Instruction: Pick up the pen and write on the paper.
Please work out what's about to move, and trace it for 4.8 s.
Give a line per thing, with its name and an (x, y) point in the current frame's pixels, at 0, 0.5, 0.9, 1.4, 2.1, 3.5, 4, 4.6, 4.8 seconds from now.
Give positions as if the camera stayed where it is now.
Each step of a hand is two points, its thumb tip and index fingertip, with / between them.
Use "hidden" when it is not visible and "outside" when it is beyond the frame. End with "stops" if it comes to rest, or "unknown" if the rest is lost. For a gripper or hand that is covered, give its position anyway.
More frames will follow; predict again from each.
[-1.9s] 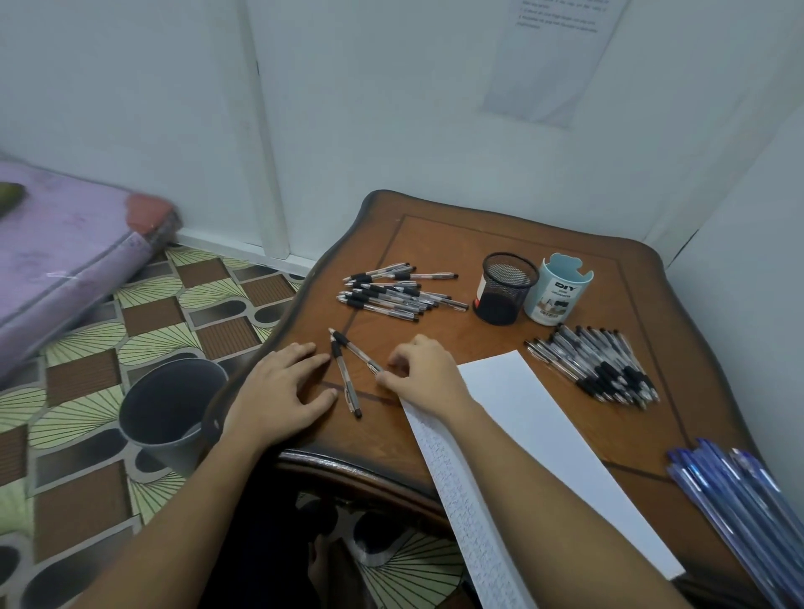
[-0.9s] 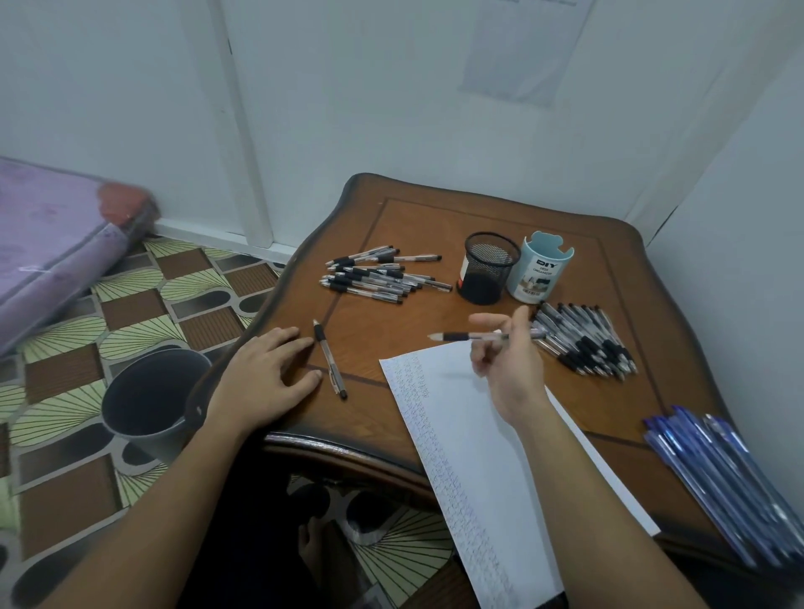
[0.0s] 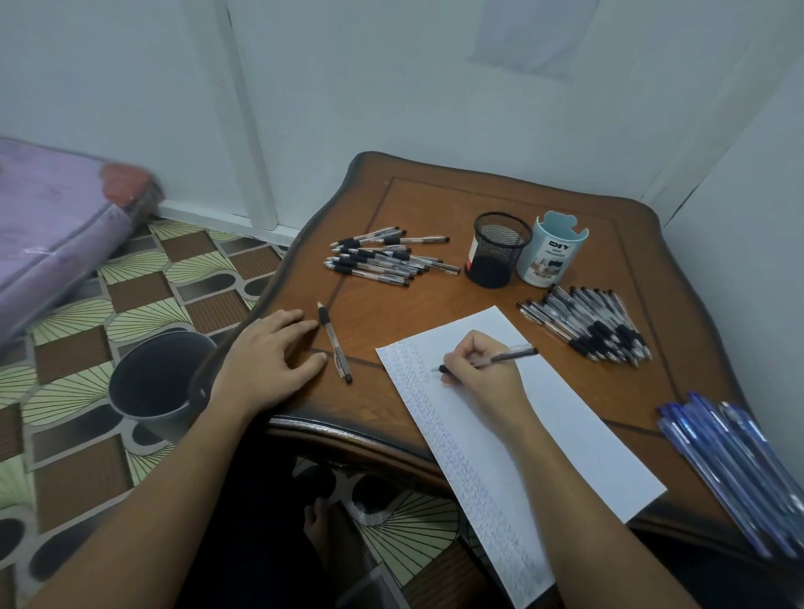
clear pen with black grip: (487, 360) (479, 358) (477, 359) (478, 356) (477, 358) (488, 353) (486, 344) hidden hidden
right hand: (444, 353)/(453, 365) (438, 356)/(459, 375) (435, 361)/(461, 377) (440, 358)/(466, 373) (438, 361)/(465, 375) (496, 310)/(473, 316) (482, 314)/(466, 316) (547, 307)/(554, 290) (480, 300)/(486, 299)

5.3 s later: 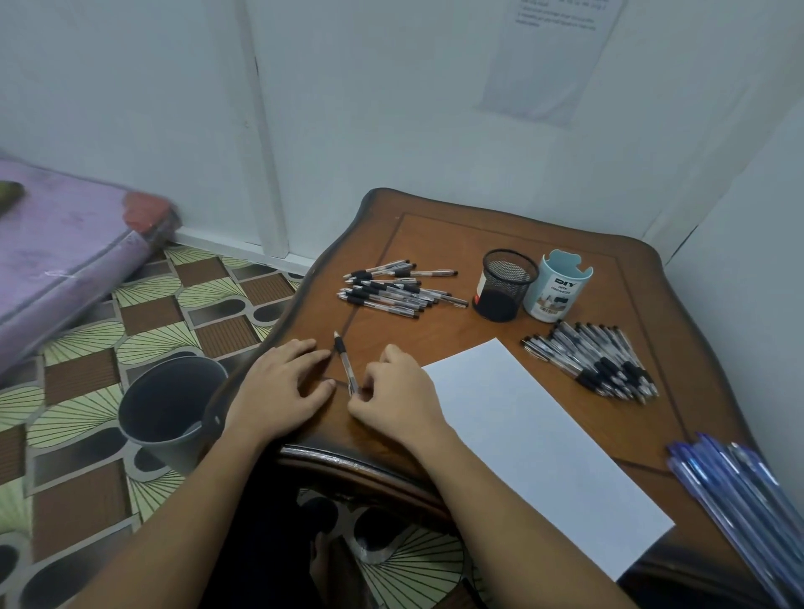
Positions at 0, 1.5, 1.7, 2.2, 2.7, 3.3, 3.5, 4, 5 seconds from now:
clear pen with black grip: (348, 370) (510, 361) (494, 349) (494, 396) (487, 398) (483, 398) (488, 397) (485, 398) (518, 386)
right hand: (349, 387)/(363, 385) (513, 313)/(491, 319) (511, 320)/(471, 341) (446, 379)/(471, 403) (451, 396)/(478, 412) (450, 398)/(476, 412) (452, 397)/(478, 414) (453, 399)/(479, 413) (501, 350)/(482, 375)

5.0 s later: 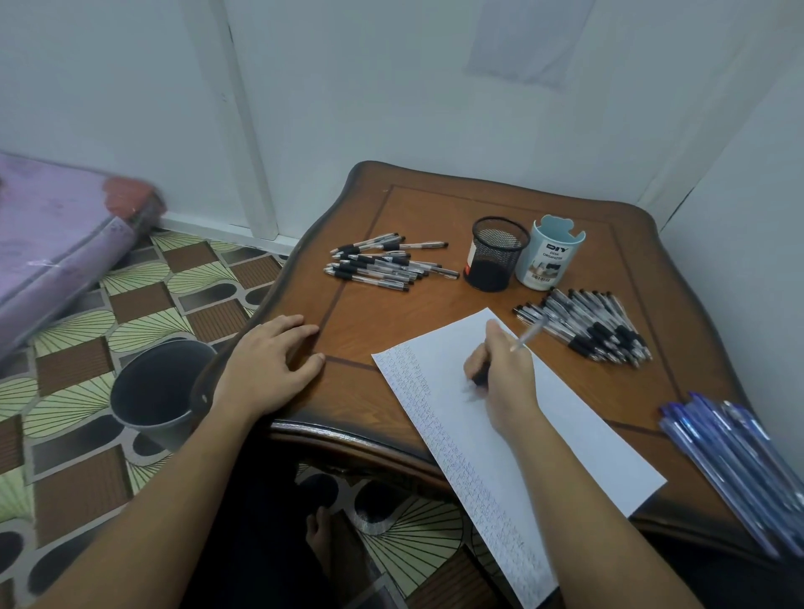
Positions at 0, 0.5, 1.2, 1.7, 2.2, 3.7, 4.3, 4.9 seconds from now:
clear pen with black grip: (509, 353) (483, 350) (538, 314) hidden hidden hidden hidden hidden
clear pen with black grip: (367, 280) (367, 280) (367, 280) (367, 280) (364, 282) (497, 370) (484, 371) (483, 370)
right hand: (491, 317)/(473, 342) (491, 315)/(464, 333) (530, 315)/(530, 294) (508, 300)/(506, 291) (397, 289)/(394, 287) (451, 344)/(455, 370) (443, 370)/(472, 385) (443, 373)/(470, 386)

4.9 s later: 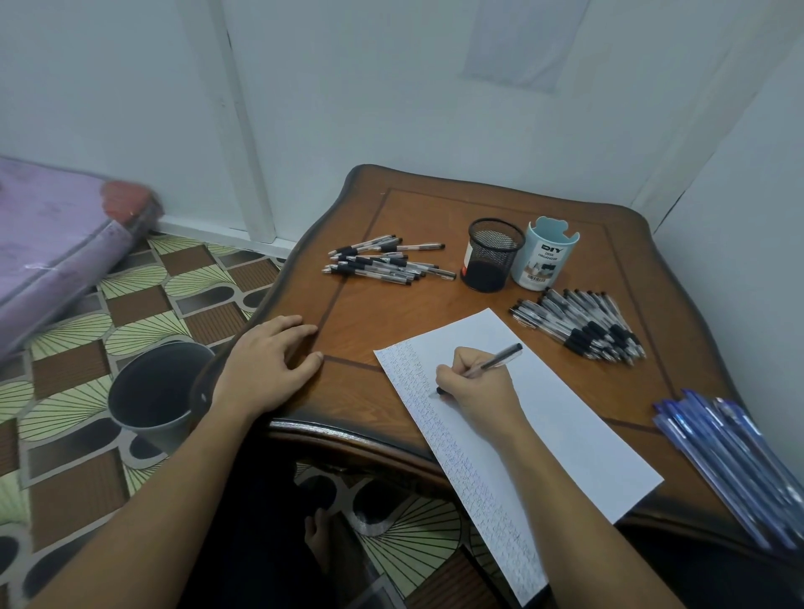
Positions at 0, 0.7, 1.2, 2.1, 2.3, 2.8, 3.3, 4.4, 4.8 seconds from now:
clear pen with black grip: (480, 368) (481, 370) (482, 368) (481, 370) (481, 369) (482, 369) (485, 368) (495, 354) (497, 352)
right hand: (441, 371)/(467, 384) (440, 367)/(471, 386) (444, 367)/(474, 383) (442, 365)/(473, 385) (441, 365)/(474, 385) (444, 366)/(475, 383) (448, 368)/(477, 385) (504, 321)/(471, 316) (500, 319)/(483, 352)

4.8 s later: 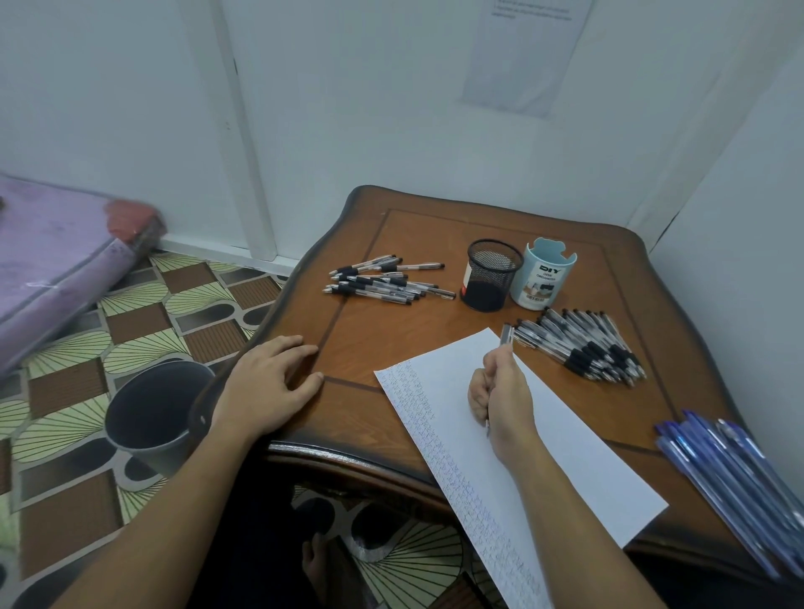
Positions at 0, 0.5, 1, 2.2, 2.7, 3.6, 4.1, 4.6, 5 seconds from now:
clear pen with black grip: (498, 374) (490, 366) (496, 330) hidden hidden hidden hidden hidden hidden
clear pen with black grip: hidden hidden hidden (365, 293) (372, 308) (387, 306) (470, 333) (461, 347) (464, 359)
white sheet of paper with writing: (514, 462) (514, 462) (489, 444) (480, 415) (477, 414) (481, 415) (486, 424) stops
left hand: (321, 373)/(316, 347) (321, 373)/(316, 348) (320, 373)/(316, 349) (387, 386)/(380, 351) stops
right hand: (500, 340)/(483, 373) (483, 359)/(473, 341) (488, 323)/(480, 310) (406, 305)/(399, 298) (404, 299)/(399, 292) (415, 298)/(412, 297) (454, 281)/(461, 282) (447, 328)/(447, 345) (425, 370)/(424, 374)

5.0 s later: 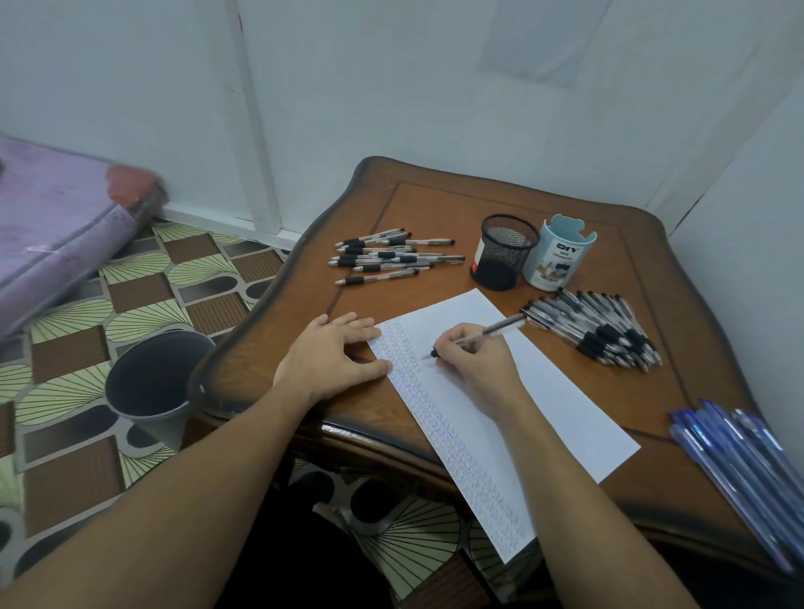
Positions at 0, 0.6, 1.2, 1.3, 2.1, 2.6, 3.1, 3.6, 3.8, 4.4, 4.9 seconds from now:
clear pen with black grip: (475, 337) (466, 343) (465, 342) (466, 343) (467, 343) (470, 343) (491, 326) (484, 314) (486, 318) (568, 289) hidden
right hand: (432, 347)/(431, 351) (430, 352)/(441, 364) (431, 351)/(441, 364) (433, 349)/(444, 363) (434, 350)/(444, 364) (437, 353)/(447, 364) (464, 317)/(460, 324) (467, 319)/(496, 287) (473, 322)/(483, 293) (581, 303)/(567, 292) (561, 285)/(552, 276)

